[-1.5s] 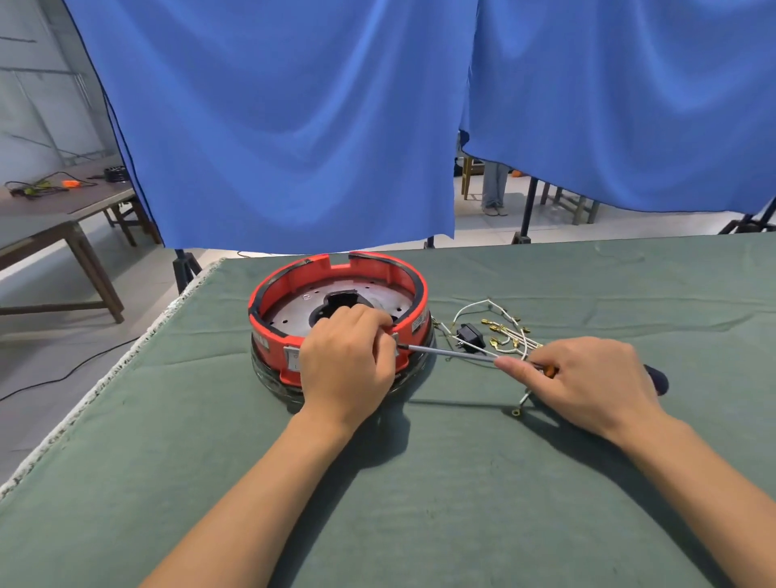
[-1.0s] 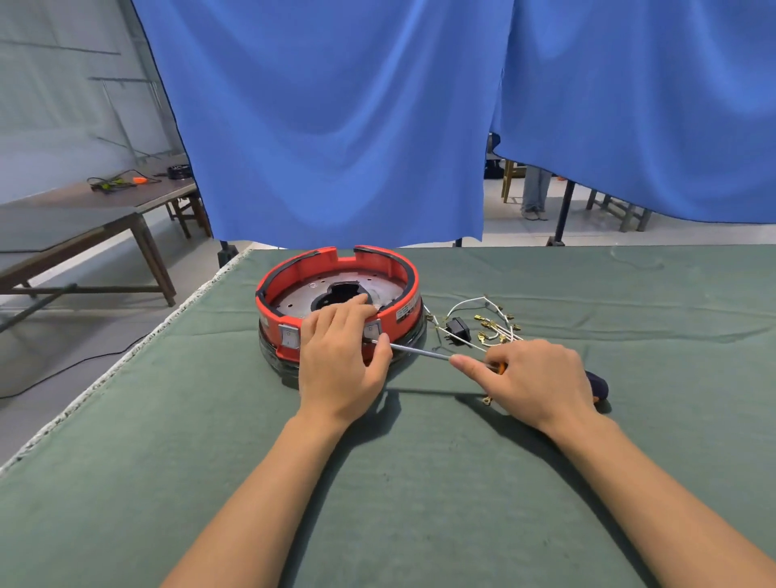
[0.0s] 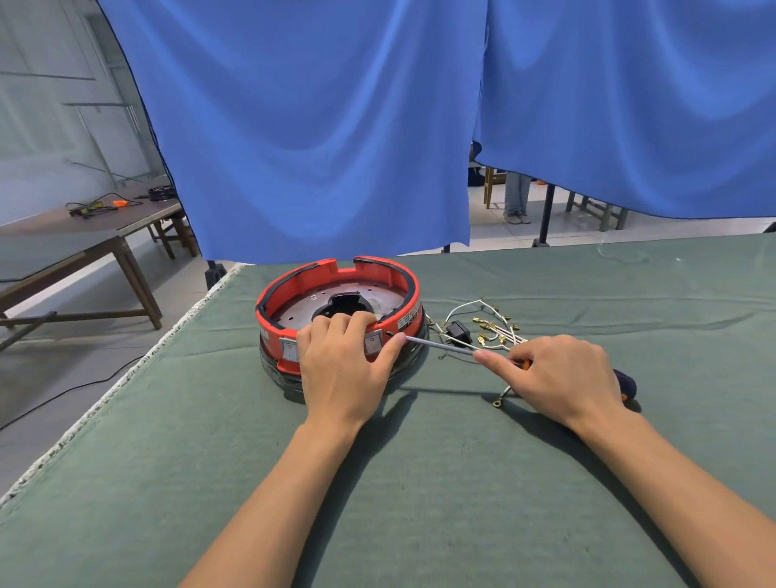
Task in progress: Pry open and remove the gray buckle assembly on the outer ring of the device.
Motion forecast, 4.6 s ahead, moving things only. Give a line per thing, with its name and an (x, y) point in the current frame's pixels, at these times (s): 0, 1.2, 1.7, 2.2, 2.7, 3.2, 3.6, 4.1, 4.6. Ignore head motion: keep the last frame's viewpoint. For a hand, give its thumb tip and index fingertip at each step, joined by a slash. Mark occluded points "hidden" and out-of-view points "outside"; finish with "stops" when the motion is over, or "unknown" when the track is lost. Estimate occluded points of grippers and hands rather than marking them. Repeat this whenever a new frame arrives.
round red and black device housing: (341, 323) (343, 324) (345, 322) (348, 322) (349, 323) (352, 320) (357, 323) stops
screwdriver with navy and orange handle: (512, 360) (505, 331) (484, 302) (510, 352) (491, 305) (490, 303) (501, 326) (477, 294) (506, 335)
left hand: (400, 329)/(373, 326) (414, 334)/(383, 327) (411, 329)/(386, 330) (416, 339)/(384, 326) (414, 332)/(384, 332) (412, 331)/(383, 333) (417, 337)/(387, 336) (411, 334)/(387, 336) (410, 349)/(387, 333)
right hand: (477, 351)/(536, 381) (475, 337)/(536, 339) (458, 305)/(513, 309) (477, 359)/(526, 365) (466, 323)/(518, 308) (460, 312)/(520, 314) (471, 336)/(534, 329) (447, 301)/(503, 295) (470, 335)/(537, 346)

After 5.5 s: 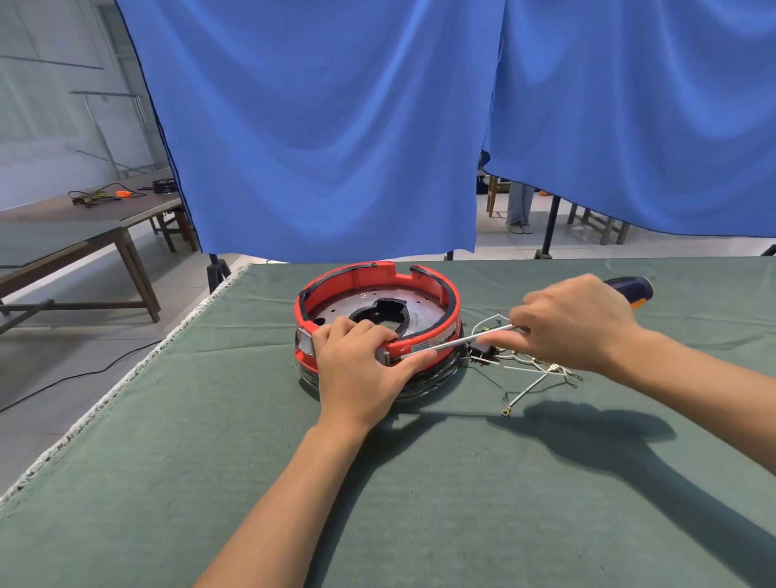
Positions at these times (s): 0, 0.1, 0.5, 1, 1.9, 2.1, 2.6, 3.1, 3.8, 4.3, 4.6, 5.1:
screwdriver with navy and orange handle: (524, 324) (513, 319) (504, 313) (530, 353) (506, 315) (526, 346) (531, 347) (506, 312) (519, 357) (515, 358) (500, 341) (505, 350)
left hand: (434, 344)/(399, 345) (431, 343)/(397, 348) (430, 344)/(399, 347) (432, 357)/(400, 339) (429, 349)/(398, 344) (427, 364)/(394, 328) (434, 359)/(402, 338) (430, 347)/(398, 343) (418, 370)/(392, 333) (425, 365)/(394, 338) (425, 363)/(394, 340) (423, 364)/(399, 333)
right hand: (487, 351)/(536, 333) (485, 340)/(524, 325) (470, 321)/(528, 319) (488, 358)/(558, 363) (475, 325)/(529, 322) (486, 349)/(551, 359) (490, 370)/(551, 357) (470, 321)/(528, 316) (485, 373)/(544, 365) (473, 365)/(543, 366) (466, 338)/(522, 347) (468, 345)/(525, 360)

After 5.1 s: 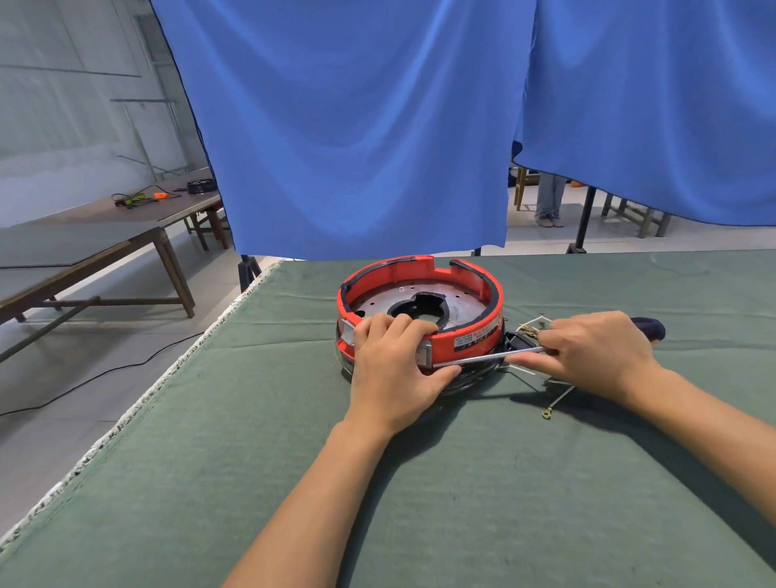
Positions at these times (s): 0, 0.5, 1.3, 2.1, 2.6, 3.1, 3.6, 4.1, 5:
screwdriver with navy and orange handle: (546, 349) (547, 364) (547, 360) (559, 378) (561, 384) (559, 389) (596, 397) (585, 360) (612, 350)
small gray square buckle: (424, 354) (423, 356) (424, 358) (428, 358) (426, 357) (425, 358) (427, 361) (486, 383) (574, 357)
left hand: (458, 362)/(433, 330) (460, 367)/(432, 332) (467, 367)/(435, 338) (474, 374)/(451, 323) (471, 375)/(450, 321) (433, 368)/(429, 345) (432, 378)/(425, 343) (492, 388)/(490, 359) (433, 377)/(418, 335)
right hand: (506, 344)/(567, 359) (499, 376)/(556, 374) (489, 360)/(557, 375) (488, 374)/(565, 387) (486, 376)/(563, 392) (490, 380)/(564, 400) (533, 393)/(607, 413) (537, 359)/(553, 398) (583, 358)/(573, 330)

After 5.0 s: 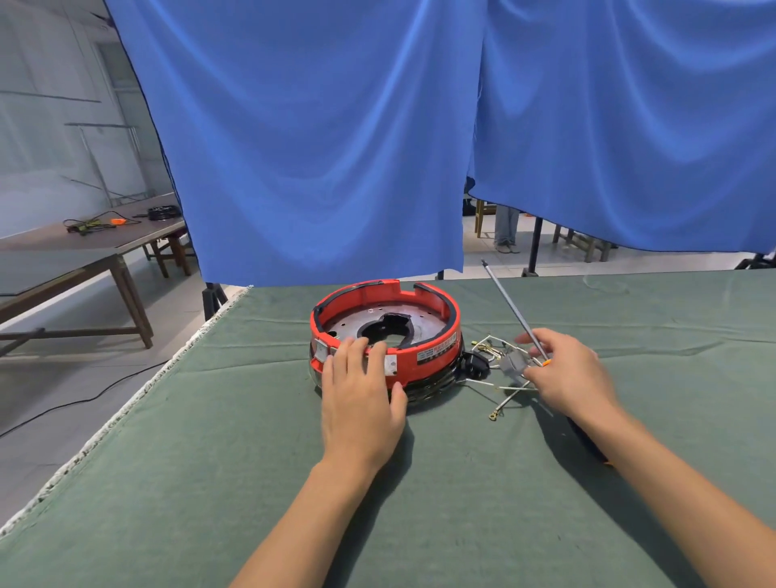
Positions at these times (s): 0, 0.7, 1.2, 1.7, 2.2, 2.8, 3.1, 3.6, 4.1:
round red and black device housing: (387, 342) (364, 355) (359, 355) (357, 353) stops
screwdriver with navy and orange handle: (546, 358) (494, 372) (502, 391) (502, 403) (499, 404) (498, 358) (483, 329) (490, 350) (469, 306)
small gray square buckle: (515, 365) (503, 371) (493, 375) stops
left hand: (394, 388)/(380, 350) (397, 387)/(369, 366) (377, 385)/(368, 365) (400, 373)/(383, 358) (408, 369)/(379, 362) (404, 360)/(386, 354) (395, 359)/(388, 352) (392, 362)/(372, 356) (387, 353)/(375, 356)
right hand: (523, 365)/(514, 341) (469, 366)/(476, 379) (474, 385)/(497, 403) (470, 393)/(506, 416) (464, 393)/(511, 419) (461, 362)/(506, 366) (462, 342)/(492, 335) (466, 371)/(496, 360) (418, 297)/(487, 295)

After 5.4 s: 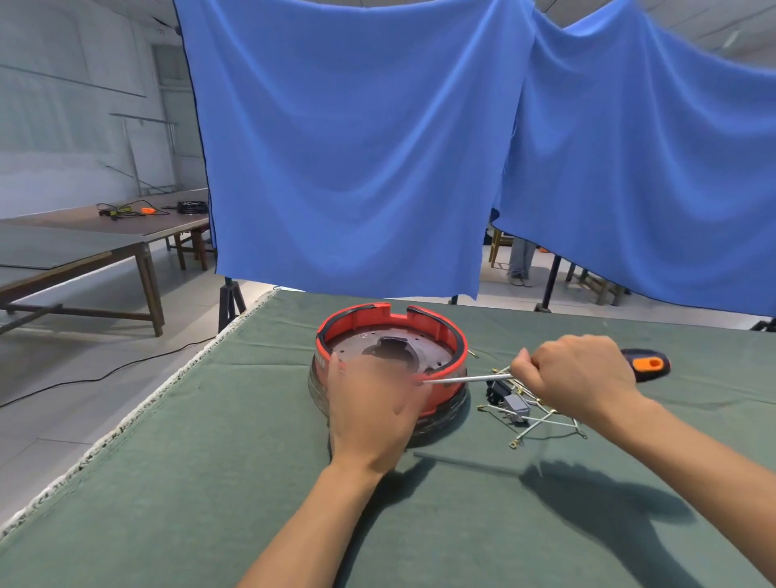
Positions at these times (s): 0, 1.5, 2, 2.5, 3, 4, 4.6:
screwdriver with navy and orange handle: (533, 375) (497, 358) (528, 377) (522, 408) (519, 412) (499, 357) (522, 404)
left hand: (426, 382)/(407, 376) (432, 380)/(412, 378) (436, 385)/(411, 375) stops
right hand: (515, 349)/(558, 372) (489, 327)/(521, 361) (515, 347)/(551, 388) (509, 379)/(542, 421) (508, 406)/(539, 432) (488, 323)/(507, 355) (510, 374)/(533, 410)

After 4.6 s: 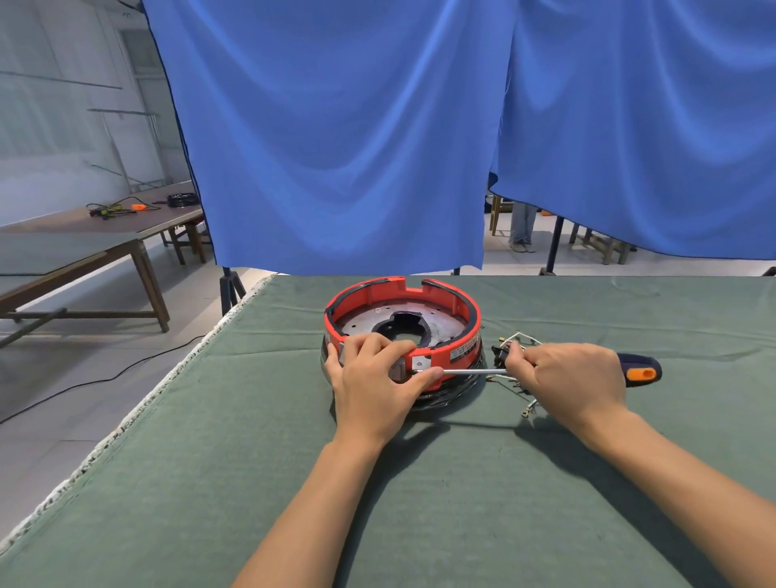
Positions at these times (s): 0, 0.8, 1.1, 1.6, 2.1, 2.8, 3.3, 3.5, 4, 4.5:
round red and black device housing: (404, 341) (408, 343) (413, 340) (414, 340) (414, 340) (414, 340) (413, 340) (412, 341) (415, 341) (419, 337)
screwdriver with navy and orange handle: (533, 371) (503, 325) (528, 359) (544, 376) (538, 378) (540, 396) (540, 396) (537, 392) (522, 353) (519, 352)
left hand: (441, 363)/(418, 347) (444, 358)/(417, 355) (449, 374)/(428, 336) (444, 373)/(418, 331) (446, 372)/(413, 344) (451, 380)/(413, 344) (450, 380)/(412, 344) (451, 378)/(414, 344) (448, 367)/(420, 353) (451, 373)/(422, 340)
right hand: (519, 342)/(545, 376) (485, 290)/(511, 322) (514, 324)/(541, 358) (532, 340)/(557, 379) (522, 346)/(551, 386) (532, 378)/(557, 413) (530, 375)/(558, 414) (525, 368)/(553, 404) (510, 315)/(538, 351) (504, 314)/(531, 349)

